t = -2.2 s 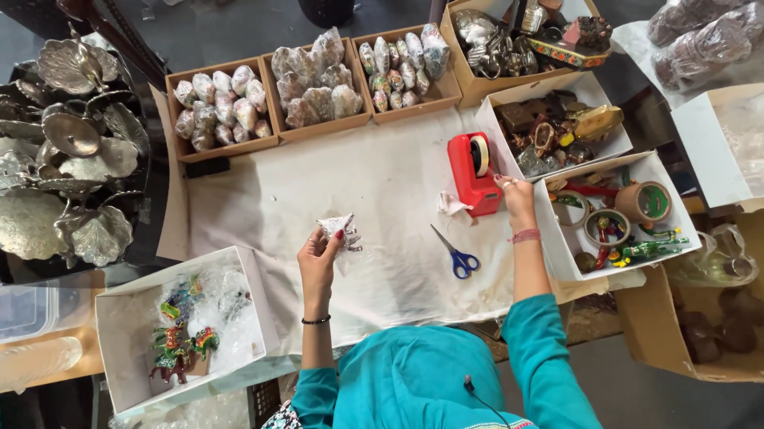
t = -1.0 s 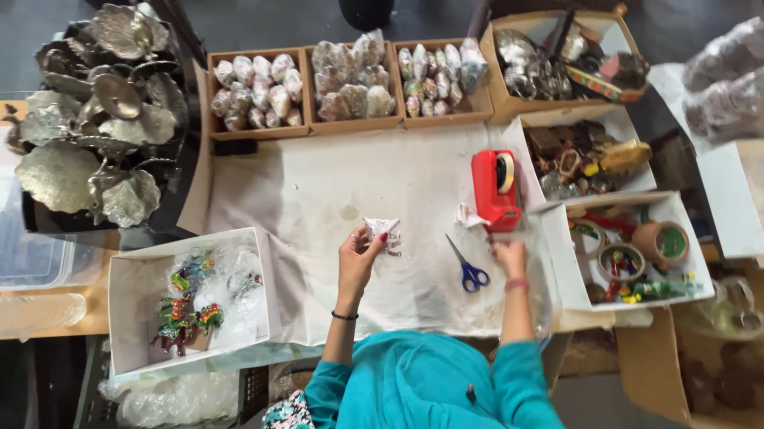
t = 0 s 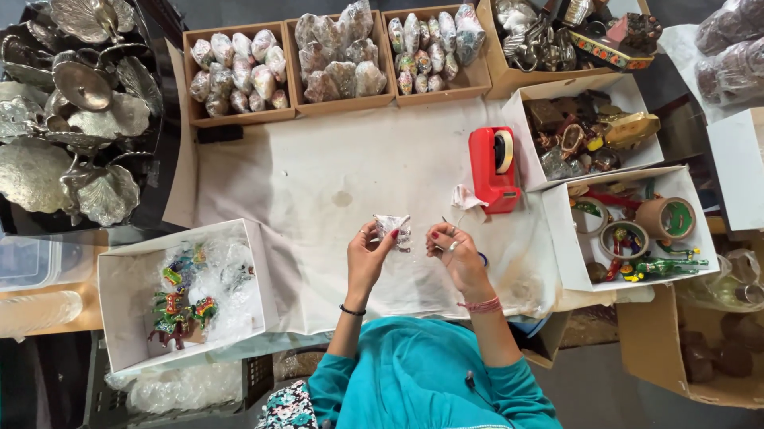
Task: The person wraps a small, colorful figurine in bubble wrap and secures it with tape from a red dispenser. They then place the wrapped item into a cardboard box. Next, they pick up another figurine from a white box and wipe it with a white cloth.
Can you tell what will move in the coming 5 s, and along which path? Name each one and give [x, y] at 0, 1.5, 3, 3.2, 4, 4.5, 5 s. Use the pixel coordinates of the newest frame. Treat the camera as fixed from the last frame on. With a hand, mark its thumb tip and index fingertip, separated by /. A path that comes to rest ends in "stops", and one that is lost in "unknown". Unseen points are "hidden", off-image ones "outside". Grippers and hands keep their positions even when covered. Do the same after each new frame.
small figurine in bubble wrap: [394, 231] [397, 245] [396, 242] [398, 244] [392, 249] [373, 216] [379, 207]
left hand: [394, 233]/[387, 220] [404, 256]/[395, 235] [376, 239]/[390, 233] [381, 242]/[390, 235] [378, 242]/[387, 236] [366, 214]/[370, 214] [374, 202]/[378, 198]
right hand: [438, 233]/[434, 234] [407, 248]/[413, 252] [404, 249]/[406, 235] [403, 250]/[404, 241] [400, 249]/[397, 241] [472, 210]/[461, 207] [512, 174]/[509, 176]

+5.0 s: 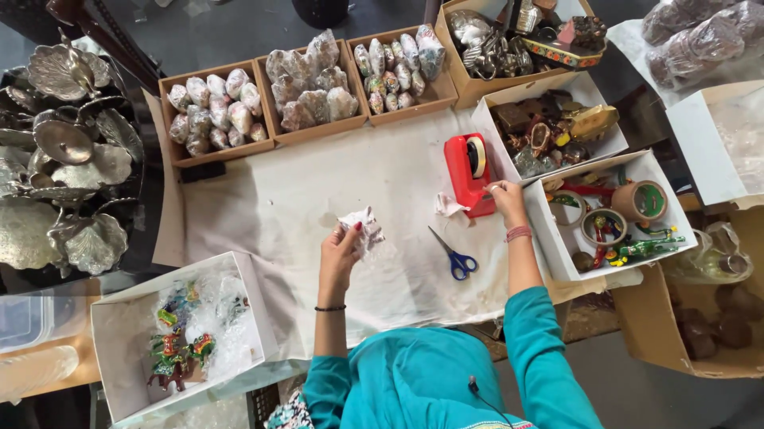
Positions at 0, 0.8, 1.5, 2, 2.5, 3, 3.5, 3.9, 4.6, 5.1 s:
small figurine in bubble wrap: [362, 230] [357, 235] [372, 235] [383, 241] [386, 241] [381, 251] [380, 250] [389, 250] [380, 257] [384, 262]
left hand: [356, 225]/[361, 222] [350, 231]/[358, 225] [372, 239]/[372, 231] [389, 250]/[385, 235] [386, 256]/[384, 238] [373, 252]/[373, 244] [356, 248]/[359, 235] [363, 254]/[368, 244] [375, 264]/[379, 256] [381, 262]/[383, 253]
right hand: [489, 184]/[487, 186] [491, 207]/[490, 210] [447, 232]/[441, 228] [401, 247]/[398, 241] [398, 249]/[405, 243] [389, 263]/[407, 247] [377, 287]/[394, 229] [387, 262]/[408, 219] [389, 260]/[396, 232] [396, 252]/[396, 252]

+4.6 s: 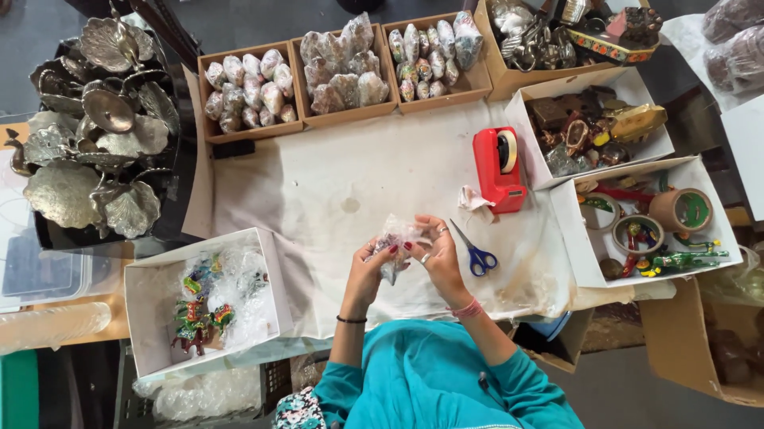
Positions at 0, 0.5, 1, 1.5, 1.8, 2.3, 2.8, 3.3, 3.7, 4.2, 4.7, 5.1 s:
small figurine in bubble wrap: [398, 244] [401, 250] [401, 250] [400, 251] [405, 251] [405, 251] [403, 253] [404, 253] [403, 259] [400, 257] [391, 255] [386, 253]
left hand: [392, 251]/[397, 243] [398, 250]/[401, 240] [392, 242]/[395, 238] [384, 237]/[390, 239] [391, 243]/[400, 229] [397, 244]/[398, 228] [397, 244]/[399, 237] [398, 247]/[399, 238] [404, 252]/[407, 242] [399, 247]/[399, 239] [375, 248]/[384, 235] [373, 243]/[380, 232]
right hand: [406, 248]/[416, 221] [414, 240]/[415, 240] [404, 247]/[404, 235] [401, 248]/[408, 232] [409, 244]/[409, 236] [410, 244]/[406, 240] [405, 247]/[402, 238] [406, 244]/[410, 228] [409, 242]/[405, 237] [411, 243]/[406, 235] [397, 256]/[391, 249] [399, 273]/[391, 258]

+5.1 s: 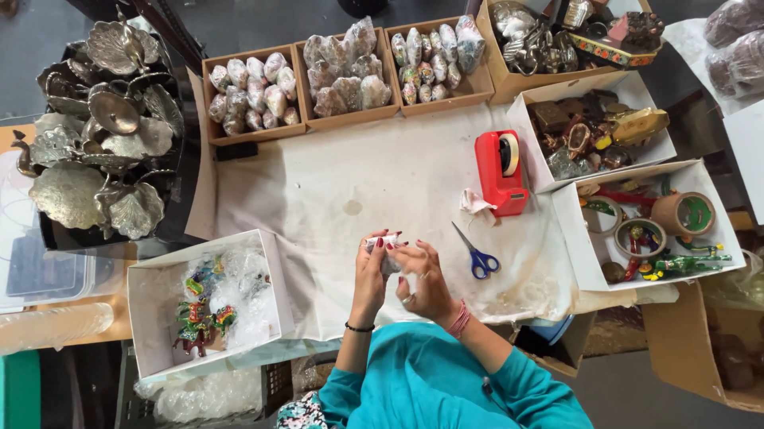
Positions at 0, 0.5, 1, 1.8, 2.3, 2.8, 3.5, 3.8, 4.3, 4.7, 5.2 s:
small figurine in bubble wrap: [389, 251] [397, 255] [406, 258] [408, 257] [400, 252] [384, 246] [415, 226] [406, 233] [386, 242] stops
left hand: [377, 242]/[384, 231] [386, 243]/[394, 233] [396, 245]/[405, 238] [394, 246]/[403, 242] [393, 247]/[394, 229] [361, 236]/[383, 223] [386, 239]/[396, 220] [378, 237]/[393, 222] [382, 237]/[385, 223] stops
right hand: [402, 271]/[395, 256] [413, 250]/[407, 235] [415, 241]/[411, 239] [410, 247]/[412, 231] [412, 246]/[409, 240] [393, 268]/[388, 241] [437, 232]/[420, 227] [421, 244]/[415, 228] [403, 259]/[393, 244] [453, 225]/[462, 211] [521, 178]/[522, 182]

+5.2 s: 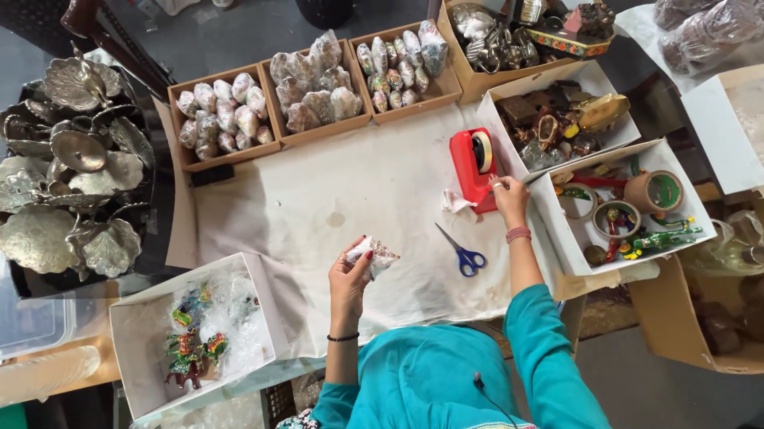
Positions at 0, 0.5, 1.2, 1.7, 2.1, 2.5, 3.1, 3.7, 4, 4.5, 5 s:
small figurine in bubble wrap: [372, 255] [374, 256] [383, 261] [383, 260] [389, 260] [382, 258] [390, 261] [386, 268] [383, 270] [375, 263] [380, 240]
left hand: [367, 254]/[362, 238] [369, 255]/[364, 238] [379, 260]/[374, 242] [380, 260]/[376, 243] [388, 260]/[380, 242] [390, 263]/[378, 242] [390, 269]/[383, 246] [380, 262]/[377, 251] [375, 262]/[373, 251] [359, 256]/[360, 243] [370, 252]/[373, 240]
right hand: [494, 178]/[496, 181] [502, 187]/[503, 190] [497, 201]/[497, 205] [497, 212]/[499, 215] [434, 245]/[427, 244] [399, 260]/[395, 256] [400, 262]/[406, 246] [391, 277]/[401, 262] [390, 278]/[405, 265] [392, 281]/[389, 251] [398, 248]/[396, 231]

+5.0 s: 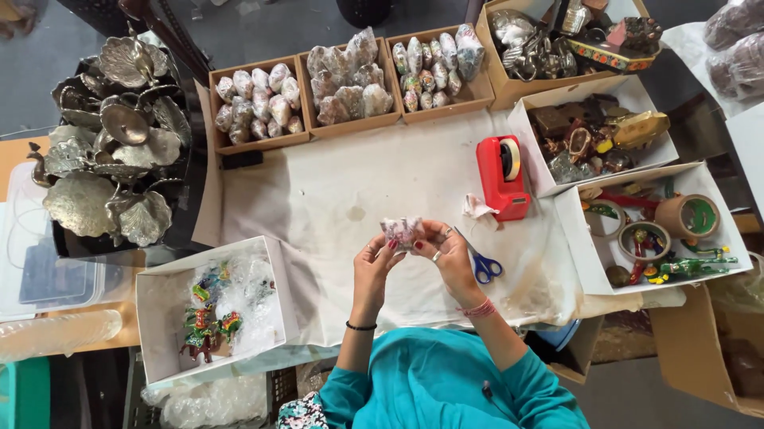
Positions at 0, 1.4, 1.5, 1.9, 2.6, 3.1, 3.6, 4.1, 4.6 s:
small figurine in bubble wrap: [402, 234] [391, 226] [391, 226] [392, 223] [391, 212] [415, 172] [452, 134] [469, 95] [466, 105]
left hand: [391, 244]/[395, 233] [376, 235]/[379, 223] [376, 234]/[380, 224] [375, 235]/[383, 227] [379, 224]/[386, 215] [394, 260]/[374, 238] [393, 265]/[379, 243] stops
right hand: [419, 242]/[418, 226] [399, 237]/[401, 215] [399, 236]/[399, 216] [402, 232]/[407, 209] [404, 221]/[415, 190] [422, 183]/[433, 157] [454, 136]/[456, 121] [477, 100]/[465, 96] [469, 112]/[464, 103]

